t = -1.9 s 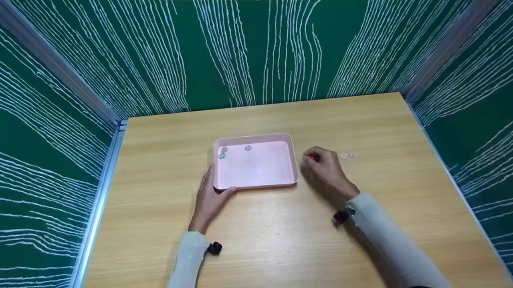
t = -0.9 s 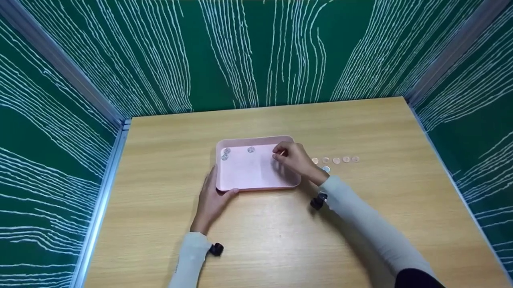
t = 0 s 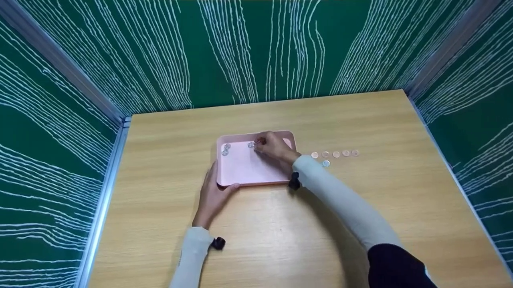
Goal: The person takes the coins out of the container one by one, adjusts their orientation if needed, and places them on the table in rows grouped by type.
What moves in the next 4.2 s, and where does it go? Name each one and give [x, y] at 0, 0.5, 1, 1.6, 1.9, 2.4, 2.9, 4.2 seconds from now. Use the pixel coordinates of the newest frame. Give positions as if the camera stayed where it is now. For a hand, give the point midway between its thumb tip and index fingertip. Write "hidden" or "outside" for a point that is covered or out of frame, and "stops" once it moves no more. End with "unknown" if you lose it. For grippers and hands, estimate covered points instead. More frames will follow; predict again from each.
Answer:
silver coin: [251, 145] [250, 145] [252, 148] [255, 151] [259, 153] [276, 152] [306, 149] [329, 162]
right hand: [265, 144] [259, 145] [260, 147] [264, 150] [268, 151] [287, 149] [317, 147] [342, 160]

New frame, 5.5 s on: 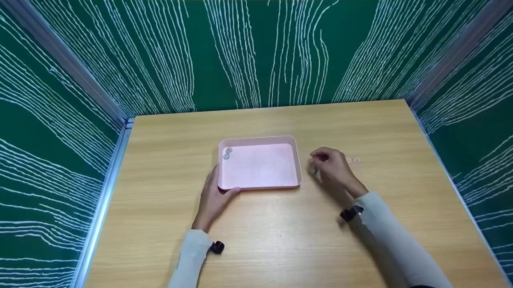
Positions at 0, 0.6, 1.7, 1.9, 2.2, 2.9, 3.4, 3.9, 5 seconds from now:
silver coin: [227, 156] [227, 156] [227, 156] [227, 156] [227, 156] [227, 156] [227, 156] [230, 158] [240, 162]
right hand: [321, 157] [292, 150] [258, 153] [255, 153] [249, 153] [242, 152] [238, 151] [241, 152] [251, 161]

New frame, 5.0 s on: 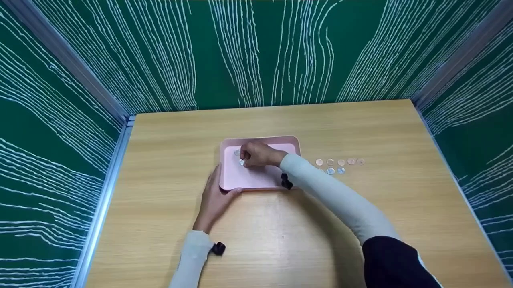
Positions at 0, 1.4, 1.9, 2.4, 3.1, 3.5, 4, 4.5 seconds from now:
silver coin: [242, 162] [265, 158] [301, 148] [335, 154] [353, 169] stops
right hand: [253, 161] [277, 156] [313, 146] [348, 151] [368, 168] [369, 170] [367, 170] [363, 165]

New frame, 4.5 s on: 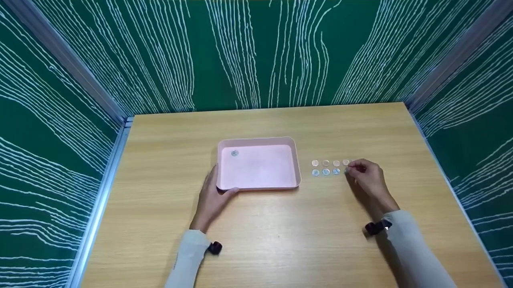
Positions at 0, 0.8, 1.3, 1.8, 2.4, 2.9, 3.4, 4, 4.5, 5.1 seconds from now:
right hand: [358, 166] [320, 154] [304, 152] [285, 150] [265, 152] [255, 155] [250, 153] [244, 152] [247, 161] [249, 161]

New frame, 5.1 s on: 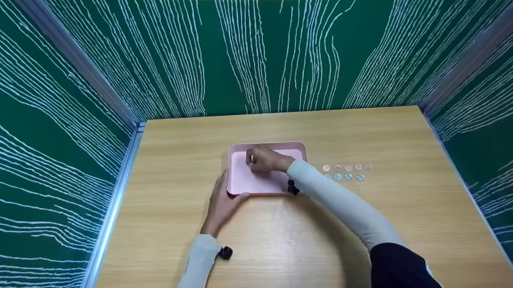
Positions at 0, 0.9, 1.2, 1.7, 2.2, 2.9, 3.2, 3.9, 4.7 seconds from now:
silver coin: [251, 165] [266, 164] [275, 161] [293, 155] [312, 156] [334, 165] [347, 169] [368, 175] [372, 175]
right hand: [259, 165] [277, 162] [285, 160] [303, 153] [321, 153] [344, 162] [357, 166] [380, 172] [384, 173]

